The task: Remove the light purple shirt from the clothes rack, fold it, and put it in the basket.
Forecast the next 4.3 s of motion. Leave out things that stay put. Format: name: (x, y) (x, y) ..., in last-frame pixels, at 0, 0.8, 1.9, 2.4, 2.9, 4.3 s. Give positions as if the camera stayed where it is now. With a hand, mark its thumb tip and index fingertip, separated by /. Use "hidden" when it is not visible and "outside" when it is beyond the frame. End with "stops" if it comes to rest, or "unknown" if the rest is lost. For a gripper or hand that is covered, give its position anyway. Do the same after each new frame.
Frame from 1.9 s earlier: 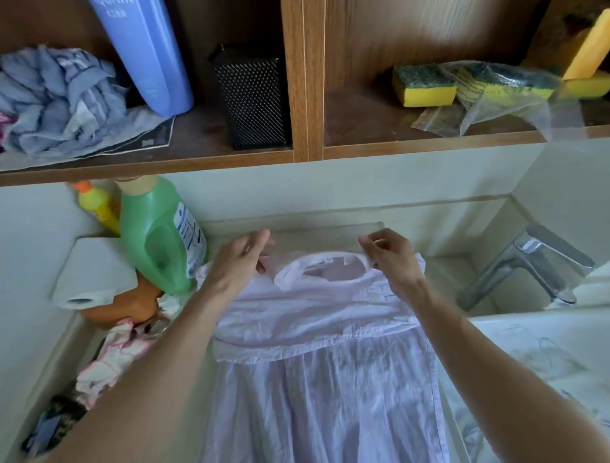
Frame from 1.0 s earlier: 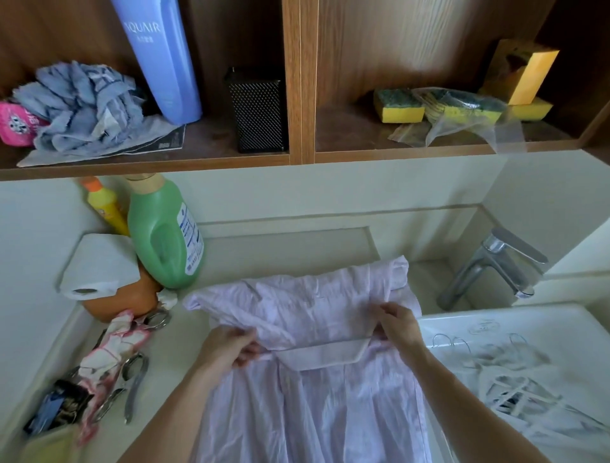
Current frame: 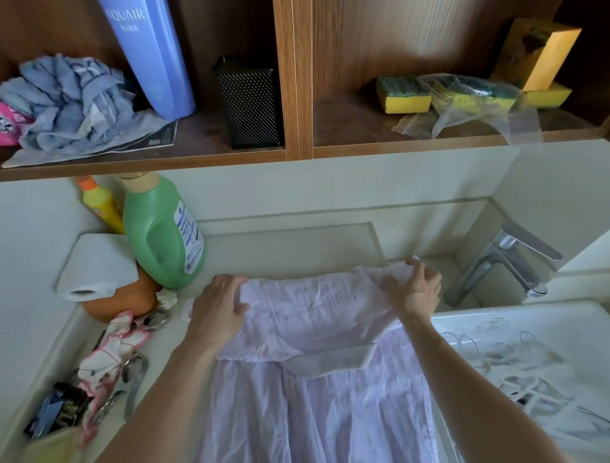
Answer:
light purple shirt: (315, 363) (314, 366) (307, 348) (303, 365) (311, 361) (316, 359)
left hand: (246, 305)/(243, 288) (227, 295)/(228, 286) (223, 278)/(216, 269) (197, 335)/(209, 326) (227, 310)/(217, 328) (254, 324)/(222, 303)
right hand: (389, 280)/(408, 266) (387, 266)/(386, 266) (380, 251)/(376, 241) (383, 314)/(377, 309) (396, 283)/(401, 286) (351, 291)/(366, 266)

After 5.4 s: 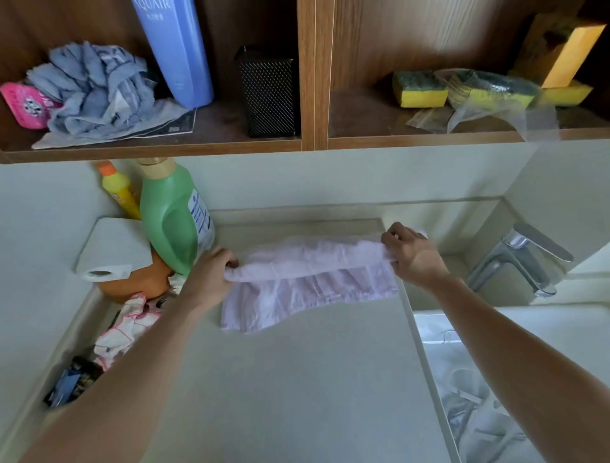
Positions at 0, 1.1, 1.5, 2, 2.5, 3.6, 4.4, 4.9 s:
light purple shirt: (310, 279) (312, 292) (317, 295) (320, 323) (308, 354) (402, 354) outside outside
left hand: (225, 279)/(232, 271) (268, 300)/(223, 274) (257, 314)/(238, 289) (271, 357)/(238, 338) (300, 322)/(273, 296) (377, 301)/(350, 270) outside outside
right hand: (403, 261)/(392, 247) (369, 271)/(388, 252) (381, 283)/(391, 263) (358, 310)/(371, 295) (340, 333)/(363, 305) (421, 298)/(435, 288) outside outside

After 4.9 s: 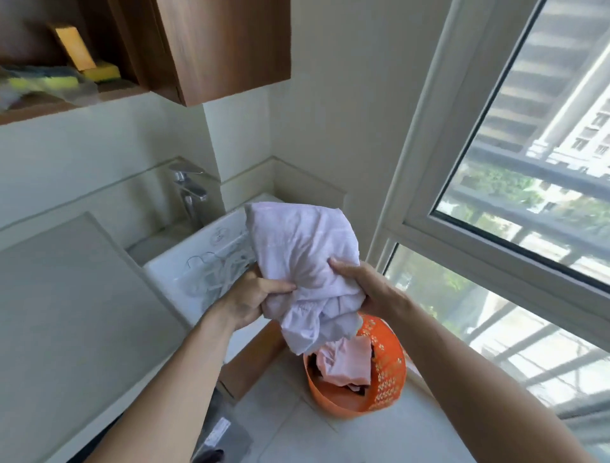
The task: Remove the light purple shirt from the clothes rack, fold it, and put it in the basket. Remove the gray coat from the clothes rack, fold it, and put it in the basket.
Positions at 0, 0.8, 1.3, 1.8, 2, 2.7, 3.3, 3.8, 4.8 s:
light purple shirt: (307, 269) (393, 246) (383, 292) (352, 344) (346, 347) (346, 355) (352, 354) stops
left hand: (298, 289)/(297, 267) (368, 253)/(358, 254) (361, 287)/(363, 282) (340, 332)/(341, 332) (334, 336)/(336, 334) (335, 359)/(331, 334) (364, 321)/(364, 310) (498, 288)/(501, 274) unknown
right hand: (325, 263)/(317, 266) (443, 215)/(412, 231) (411, 291)/(410, 287) (370, 347)/(371, 341) (363, 349)/(364, 348) (351, 367)/(354, 341) (407, 325)/(399, 319) (548, 304)/(533, 292) unknown

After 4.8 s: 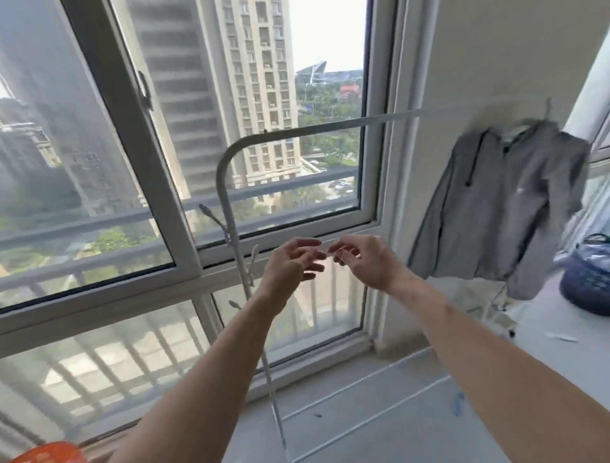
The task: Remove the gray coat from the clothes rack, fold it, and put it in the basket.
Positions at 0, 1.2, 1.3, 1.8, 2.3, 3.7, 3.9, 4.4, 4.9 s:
gray hooded coat: (500, 210) (523, 169) (526, 166) (541, 144) (542, 157) outside outside hidden hidden
white hanger with metal hook: (522, 126) (535, 114) (531, 117) (522, 106) (498, 123) hidden hidden hidden hidden
left hand: (316, 253)/(321, 246) (486, 149)/(472, 136) (490, 141)/(475, 128) (503, 120)/(480, 130) (443, 156)/(431, 152) unknown
right hand: (338, 254)/(329, 252) (531, 124)/(539, 116) (531, 117)/(545, 108) (514, 106)/(516, 117) (454, 130)/(451, 134) outside unknown

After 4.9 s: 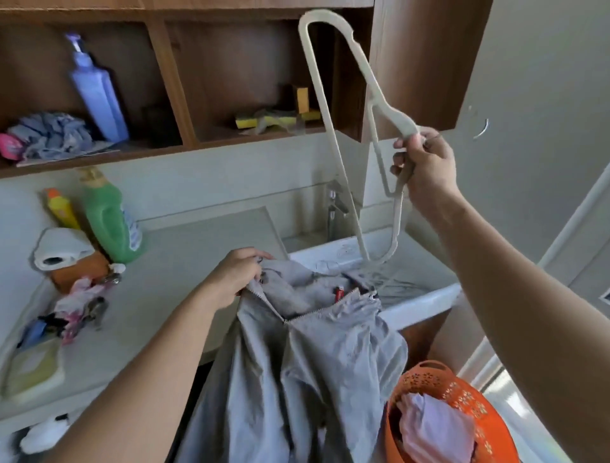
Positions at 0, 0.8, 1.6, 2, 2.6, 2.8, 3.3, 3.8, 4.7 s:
gray hooded coat: (300, 372) (310, 304) (224, 386) (212, 292) (215, 289) (215, 280) (215, 247) (224, 260) (230, 283)
left hand: (252, 277)/(274, 261) (278, 238)/(291, 222) (143, 304)/(146, 260) (147, 229)/(141, 208) (171, 232)/(156, 212) (158, 245)/(166, 235) (157, 212)/(149, 200) (169, 197)/(171, 212) (175, 241)/(168, 234)
right hand: (411, 137)/(407, 138) (326, 252)/(334, 253) (279, 248)/(266, 242) (230, 180)/(203, 157) (239, 258)/(241, 259) (233, 236)/(240, 238) (245, 192)/(237, 183) (240, 215)/(253, 207) (254, 218)/(258, 214)

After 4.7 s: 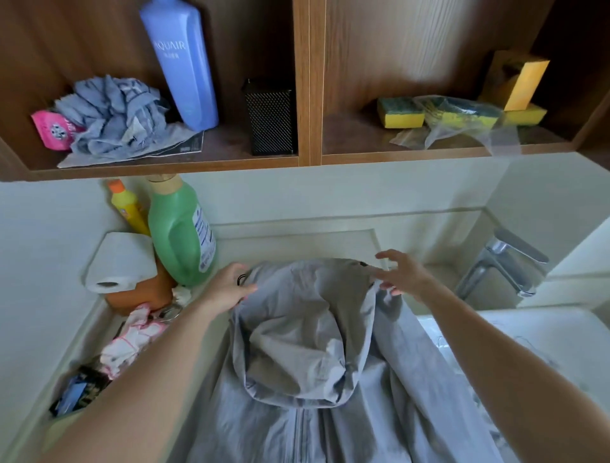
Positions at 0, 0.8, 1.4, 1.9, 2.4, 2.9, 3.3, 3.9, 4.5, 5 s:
gray hooded coat: (324, 377) (300, 318) (293, 311) (301, 319) (325, 334) (325, 337) (321, 331) (316, 332) (322, 331) (316, 332)
left hand: (255, 287)/(246, 270) (242, 237)/(218, 218) (270, 275)/(258, 265) (271, 274)/(260, 256) (294, 323)/(282, 284) (277, 324)/(266, 278) (313, 322)/(307, 296) (302, 322)/(283, 282) (340, 296)/(326, 277) (339, 257)/(347, 258)
right hand: (373, 273)/(377, 263) (341, 230)/(348, 201) (317, 250)/(320, 237) (318, 262)/(324, 246) (340, 284)/(343, 270) (345, 285)/(350, 273) (337, 288)/(332, 273) (346, 276)/(344, 267) (415, 269)/(411, 248) (343, 283)/(362, 229)

